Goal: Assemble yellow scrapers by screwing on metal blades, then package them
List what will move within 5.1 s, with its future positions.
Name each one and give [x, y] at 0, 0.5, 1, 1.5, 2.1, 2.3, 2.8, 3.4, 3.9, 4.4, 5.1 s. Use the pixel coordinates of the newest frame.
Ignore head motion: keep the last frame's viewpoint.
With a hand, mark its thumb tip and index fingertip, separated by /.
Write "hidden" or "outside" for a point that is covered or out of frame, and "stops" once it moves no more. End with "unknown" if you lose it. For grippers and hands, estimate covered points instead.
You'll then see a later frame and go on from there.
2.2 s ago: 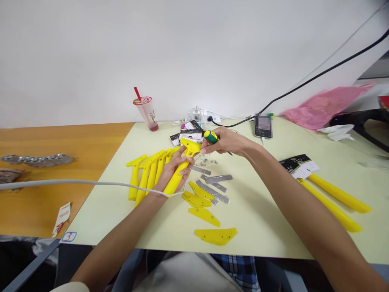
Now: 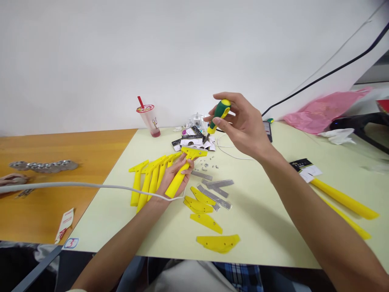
green and yellow screwdriver: [217, 118] [211, 126] [210, 126] [210, 126] [210, 126] [210, 126] [210, 128] [207, 133] [210, 133] [212, 134] [208, 136]
right hand: [215, 120]/[213, 97] [210, 126]/[205, 108] [208, 128]/[205, 109] [208, 129]/[203, 110] [208, 129]/[203, 109] [204, 130]/[202, 111] [201, 140]/[206, 119] [202, 139]/[197, 120] [204, 138]/[200, 124] [208, 137]/[201, 128] [204, 140]/[202, 135]

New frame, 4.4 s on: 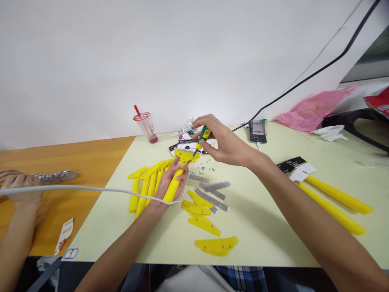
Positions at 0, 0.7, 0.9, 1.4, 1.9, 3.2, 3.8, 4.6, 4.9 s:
green and yellow screwdriver: [203, 138] [199, 140] [200, 141] [202, 139] [200, 140] [200, 141] [199, 142] [217, 144] [216, 150]
right hand: [199, 142]/[192, 133] [196, 144]/[194, 139] [195, 146]/[193, 140] [195, 142]/[195, 138] [194, 147]/[192, 136] [196, 150]/[189, 137] [193, 149]/[188, 139] [212, 152]/[212, 143] [212, 159]/[211, 151]

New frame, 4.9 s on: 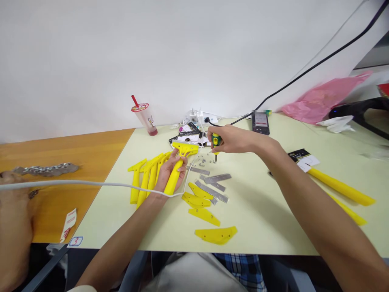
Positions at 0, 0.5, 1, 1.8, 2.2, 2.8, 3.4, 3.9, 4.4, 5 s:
yellow scraper with metal blade: [179, 165] [179, 165] [186, 168] [189, 170] stops
green and yellow screwdriver: [216, 142] [217, 139] [218, 122] [208, 131] [209, 127] stops
left hand: [181, 158]/[178, 148] [181, 157]/[178, 148] [188, 161]/[186, 152] [191, 162]/[190, 153] [191, 164]/[191, 154] [191, 164]/[192, 155] [191, 165]/[191, 156] [191, 160]/[190, 156] stops
right hand: [213, 151]/[211, 143] [212, 148]/[212, 141] [205, 132]/[212, 119] [196, 142]/[203, 128] [195, 139]/[204, 123] [198, 138]/[206, 121] [201, 140]/[205, 128] stops

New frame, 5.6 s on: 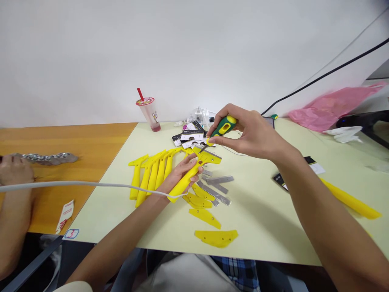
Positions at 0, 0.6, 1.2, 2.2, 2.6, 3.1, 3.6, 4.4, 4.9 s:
yellow scraper with metal blade: [193, 170] [188, 169] [187, 168] [188, 170] [189, 168] [187, 168] [187, 166] [191, 164] [191, 146]
green and yellow screwdriver: [220, 130] [206, 133] [205, 133] [207, 132] [211, 133] [209, 134] [207, 131] [221, 124] [375, 88]
left hand: [199, 160]/[197, 154] [194, 157]/[191, 152] [191, 155]/[188, 150] [194, 156]/[190, 151] [193, 157]/[189, 151] [191, 156]/[188, 150] [192, 156]/[187, 151] [200, 148]/[194, 143] [200, 129]/[191, 123]
right hand: [208, 141]/[213, 130] [202, 144]/[193, 129] [199, 142]/[195, 128] [199, 140]/[199, 130] [198, 140]/[204, 129] [196, 138]/[206, 129] [199, 140]/[200, 128] [199, 134]/[225, 117] [321, 91]/[347, 81]

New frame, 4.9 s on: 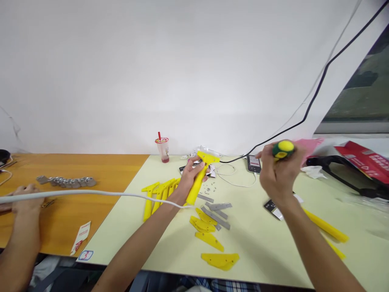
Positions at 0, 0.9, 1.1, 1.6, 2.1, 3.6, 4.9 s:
yellow scraper with metal blade: [201, 174] [201, 138] [200, 138] [207, 140] [204, 150] [180, 182] [209, 144]
green and yellow screwdriver: [281, 151] [257, 177] [257, 177] [252, 173] [250, 168] [207, 165] [232, 193]
black and white packaging card: hidden hidden hidden hidden hidden [198, 164] [228, 197]
left hand: [208, 163]/[200, 158] [196, 130]/[201, 120] [193, 132]/[198, 119] [203, 136]/[204, 128] [207, 142]/[206, 138] [183, 171]/[179, 173] [208, 132]/[206, 122]
right hand: [263, 149]/[272, 146] [254, 179]/[255, 176] [254, 179]/[255, 175] [249, 175]/[251, 173] [246, 169]/[248, 168] [203, 170]/[204, 167] [232, 202]/[230, 195]

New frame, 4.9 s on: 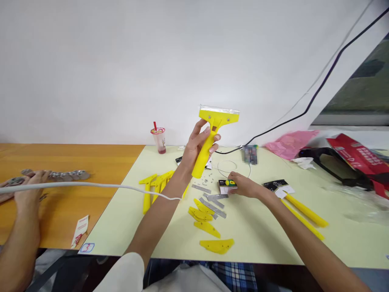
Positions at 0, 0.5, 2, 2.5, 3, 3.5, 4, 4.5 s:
yellow scraper with metal blade: [210, 139] [209, 137] [201, 136] [205, 141] [210, 148] [214, 149] [218, 147] [213, 142]
green and yellow screwdriver: [229, 183] [226, 180] [228, 159] [233, 163] [239, 165] [245, 161] [231, 158] [248, 147]
black and white packaging card: [224, 187] [223, 184] [207, 157] [214, 159] [221, 161] [227, 153] [221, 148] [214, 137]
left hand: [211, 125]/[208, 114] [212, 125]/[207, 122] [203, 127]/[190, 114] [208, 134]/[204, 124] [212, 141]/[209, 135] [216, 142]/[217, 142] [217, 142]/[217, 145] [214, 135]/[210, 138]
right hand: [228, 192]/[226, 185] [229, 189]/[226, 182] [221, 160]/[220, 163] [236, 162]/[229, 166] [248, 165]/[237, 168] [241, 158]/[240, 164] [243, 152]/[231, 157] [241, 150]/[247, 151]

